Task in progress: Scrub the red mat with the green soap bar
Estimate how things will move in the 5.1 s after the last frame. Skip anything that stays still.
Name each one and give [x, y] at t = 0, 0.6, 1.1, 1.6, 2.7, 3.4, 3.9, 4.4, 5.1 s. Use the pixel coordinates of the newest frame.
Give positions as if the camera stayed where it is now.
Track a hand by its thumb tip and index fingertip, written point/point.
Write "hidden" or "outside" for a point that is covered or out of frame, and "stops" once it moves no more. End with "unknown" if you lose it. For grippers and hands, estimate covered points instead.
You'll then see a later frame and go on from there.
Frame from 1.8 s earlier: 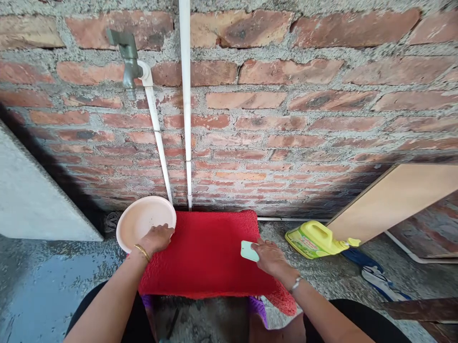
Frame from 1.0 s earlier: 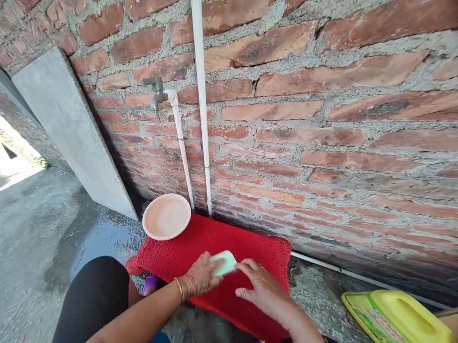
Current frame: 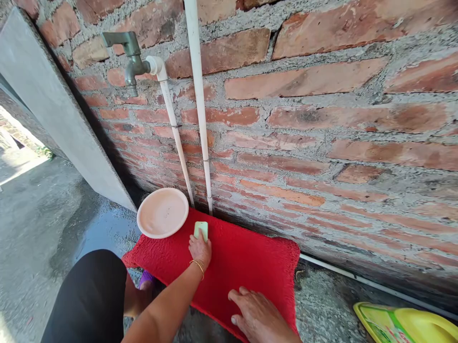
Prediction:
green soap bar: [201, 232] [235, 246] [206, 218] [313, 301] [193, 246] [223, 282] [198, 281] [167, 263] [213, 301]
left hand: [214, 246]/[208, 233] [231, 252]/[226, 238] [213, 224]/[205, 218] [278, 273]/[270, 266] [194, 254]/[189, 247] [221, 298]/[220, 280] [198, 300]/[197, 277] [168, 275]/[166, 262] [211, 326]/[211, 298]
right hand: [239, 317]/[226, 295] [240, 320]/[228, 299] [252, 331]/[240, 311] [258, 338]/[249, 329] [271, 313]/[260, 307] [268, 313]/[259, 309] [259, 308]/[251, 300] stops

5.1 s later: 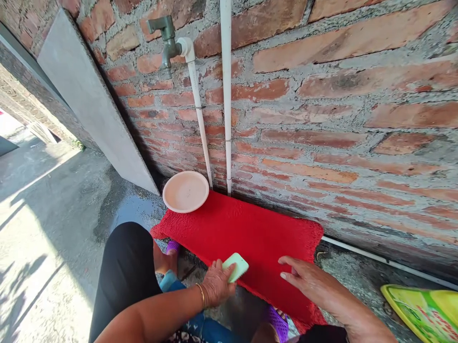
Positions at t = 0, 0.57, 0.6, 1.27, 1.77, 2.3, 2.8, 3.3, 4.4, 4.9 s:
green soap bar: [235, 267] [193, 223] [198, 225] [188, 226] [261, 277] [265, 277] [217, 227] [260, 253] [255, 233] [232, 209]
left hand: [233, 285]/[233, 265] [199, 230]/[191, 223] [203, 233]/[196, 224] [194, 232]/[188, 224] [256, 292]/[255, 272] [264, 300]/[263, 276] [222, 233]/[216, 224] [258, 268]/[257, 252] [258, 248]/[253, 234] [237, 217]/[230, 209]
right hand: [281, 269]/[273, 264] [281, 268]/[273, 263] [281, 267]/[273, 263] [285, 273]/[275, 265] [292, 278]/[281, 270] [296, 280]/[283, 270] [304, 285]/[292, 276] [303, 286]/[293, 278] [324, 266]/[316, 265] [323, 264]/[316, 266]

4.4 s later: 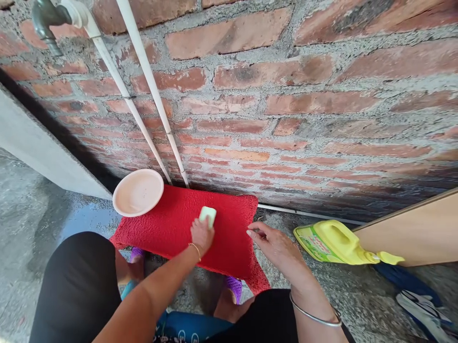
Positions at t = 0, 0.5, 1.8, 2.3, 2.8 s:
green soap bar: [208, 216] [187, 200] hidden [192, 192] [212, 218]
left hand: [210, 229]/[206, 218] [191, 206]/[186, 200] unknown
right hand: [249, 231]/[246, 231] [248, 230]/[245, 232] [240, 232]/[237, 235] [242, 236]/[238, 237] [240, 238]/[235, 238]

